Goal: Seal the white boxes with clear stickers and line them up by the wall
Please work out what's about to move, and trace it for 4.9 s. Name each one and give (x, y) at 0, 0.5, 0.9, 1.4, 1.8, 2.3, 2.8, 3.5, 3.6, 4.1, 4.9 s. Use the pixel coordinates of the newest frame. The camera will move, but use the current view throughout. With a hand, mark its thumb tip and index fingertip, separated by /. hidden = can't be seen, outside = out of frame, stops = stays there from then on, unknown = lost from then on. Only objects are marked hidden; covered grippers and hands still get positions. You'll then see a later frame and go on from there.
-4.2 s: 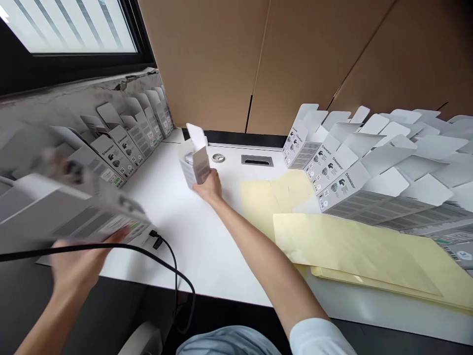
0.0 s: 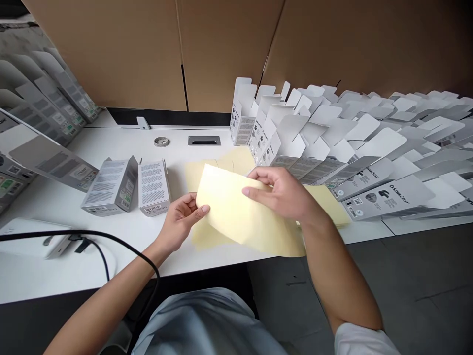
yellow sticker sheet: (248, 210) (204, 229) (211, 225) (225, 245) (225, 245) (220, 237) (220, 240) (265, 205) (259, 201) (270, 203) (270, 203)
left hand: (210, 207)/(209, 202) (191, 193)/(190, 182) (211, 224)/(218, 216) (214, 236)/(220, 232) (212, 230)/(224, 228) (216, 229)/(224, 223) (213, 226)/(219, 230) (195, 196)/(196, 196) (192, 196)/(193, 197) (169, 229)/(178, 225) (156, 222)/(161, 210)
right hand: (241, 190)/(248, 193) (216, 218)/(215, 222) (218, 216)/(213, 213) (217, 229)/(223, 241) (221, 229)/(231, 240) (222, 228)/(221, 233) (220, 229)/(234, 240) (253, 182)/(245, 179) (251, 183)/(245, 179) (187, 206)/(188, 220) (173, 211)/(178, 218)

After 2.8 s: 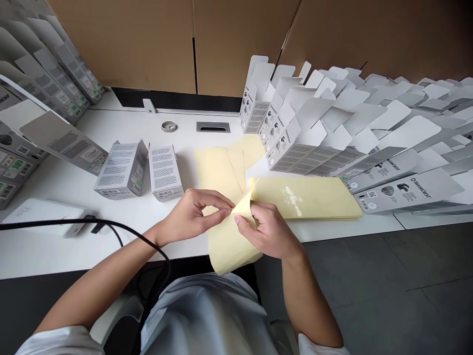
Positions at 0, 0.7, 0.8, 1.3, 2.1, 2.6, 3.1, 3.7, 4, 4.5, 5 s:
white printed carton: (165, 173) (165, 173) (165, 173) (165, 173) (165, 173) (161, 169) (160, 169) (160, 170) (158, 170) stops
yellow sticker sheet: (236, 227) (276, 195) (271, 191) (287, 194) stops
left hand: (231, 212)/(237, 216) (212, 181)/(211, 182) (208, 181)/(208, 183) (183, 213)/(196, 210) (170, 207)/(175, 195) (176, 195)/(175, 173) (175, 193)/(174, 173) (175, 193)/(174, 173) (176, 194)/(174, 173) (173, 191)/(175, 174) (177, 195)/(174, 172)
right hand: (237, 216)/(252, 227) (265, 171)/(256, 168) (263, 172)/(256, 167) (204, 191)/(204, 205) (189, 196)/(193, 203) (171, 186)/(175, 190) (167, 188)/(171, 193) (166, 189)/(170, 194) (168, 187)/(178, 194) (162, 191)/(171, 179) (163, 182)/(175, 176)

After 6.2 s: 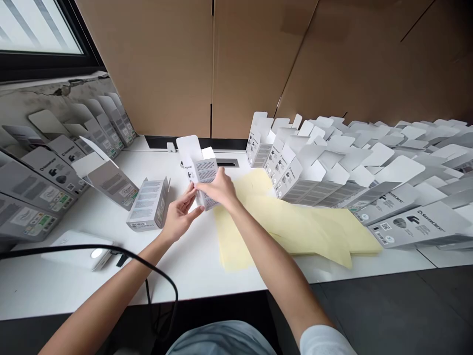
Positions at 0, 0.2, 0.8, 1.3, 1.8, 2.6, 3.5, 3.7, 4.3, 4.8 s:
white printed carton: (202, 178) (229, 151) (241, 137) stops
white printed carton: (149, 204) (149, 204) (149, 204) (153, 200) (191, 205) stops
yellow sticker sheet: (305, 230) (305, 230) (305, 230) (305, 230) (281, 221) (249, 245) (266, 257) (266, 257) (291, 238) (288, 236)
left hand: (205, 207)/(200, 187) (194, 200)/(195, 193) (137, 224)/(141, 219) (165, 214)/(145, 197) (189, 221)/(178, 197) (233, 222)/(217, 199) (249, 257)/(258, 260) (248, 253)/(254, 259) (192, 217)/(196, 216) (182, 235)/(191, 238)
right hand: (192, 185)/(210, 176) (222, 158)/(236, 150) (236, 148)/(249, 143) (231, 160)/(232, 157) (261, 203)/(264, 201) (258, 239)/(252, 219) (258, 259)/(258, 252) (258, 261)/(256, 253) (272, 209)/(272, 195) (195, 223)/(195, 236)

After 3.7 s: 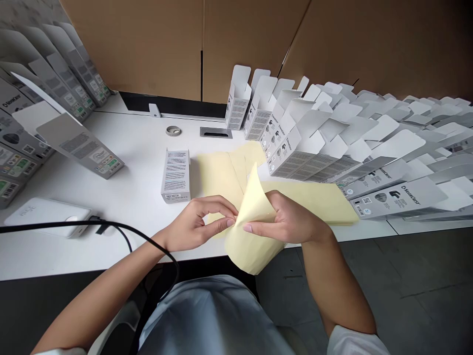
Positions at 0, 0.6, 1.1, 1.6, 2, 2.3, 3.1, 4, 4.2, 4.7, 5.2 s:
yellow sticker sheet: (253, 225) (278, 208) stops
left hand: (235, 221)/(241, 226) (175, 185)/(180, 184) (166, 204)/(174, 206) (179, 200)/(182, 178) stops
right hand: (245, 228)/(243, 221) (263, 182)/(265, 167) (178, 190)/(180, 204) (184, 192)/(183, 197) (176, 192)/(177, 197) (176, 191)/(177, 196) (176, 191)/(185, 201) (177, 192)/(183, 188) (171, 194)/(180, 186) (174, 186)/(184, 174) (171, 186)/(182, 177)

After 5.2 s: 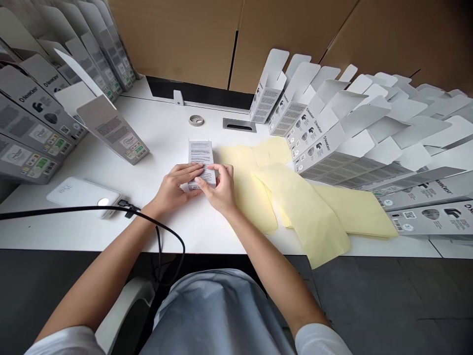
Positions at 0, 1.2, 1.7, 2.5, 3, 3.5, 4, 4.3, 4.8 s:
white printed carton: (202, 165) (199, 167) (244, 130) (270, 93) stops
white printed carton: (110, 128) (110, 128) (110, 128) (110, 128) (110, 128) (189, 154) (210, 170) (217, 171) (217, 171)
yellow sticker sheet: (305, 210) (305, 210) (305, 210) (305, 210) (305, 210) (304, 212) (301, 209) (303, 200) (275, 209)
left hand: (205, 191)/(206, 170) (198, 165)/(198, 163) (253, 145)/(244, 128) (276, 134)/(270, 126) (129, 141)/(97, 130) (205, 152)/(170, 120) (229, 160)/(204, 135) (255, 154)/(234, 152) (258, 198)/(242, 192)
right hand: (197, 178)/(207, 169) (205, 172)/(206, 180) (261, 181)/(265, 163) (260, 195)/(259, 185) (297, 209)/(298, 200) (315, 188)/(316, 186) (301, 183)/(305, 180) (339, 199)/(330, 178) (324, 207)/(314, 214)

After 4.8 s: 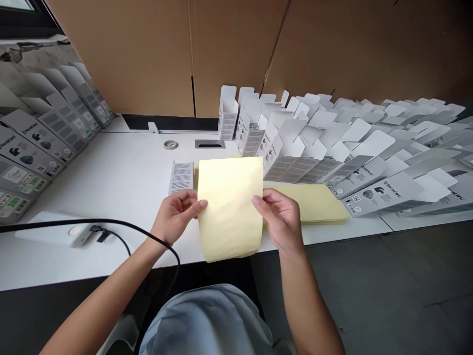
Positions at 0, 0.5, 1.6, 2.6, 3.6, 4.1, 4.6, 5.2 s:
yellow sticker sheet: (231, 208) (234, 235) (222, 238) (247, 245) (249, 246) (251, 242) (244, 238) (236, 243)
left hand: (208, 200)/(198, 198) (227, 218)/(229, 211) (227, 219)/(233, 213) (226, 225)/(234, 227) (228, 223)/(235, 225) (228, 212)/(236, 214) (220, 203)/(227, 207) (217, 206)/(222, 209)
right hand: (253, 197)/(251, 205) (231, 214)/(234, 227) (232, 216)/(238, 230) (238, 226)/(243, 238) (238, 224)/(243, 235) (236, 210)/(242, 224) (227, 203)/(236, 215) (223, 205)/(229, 219)

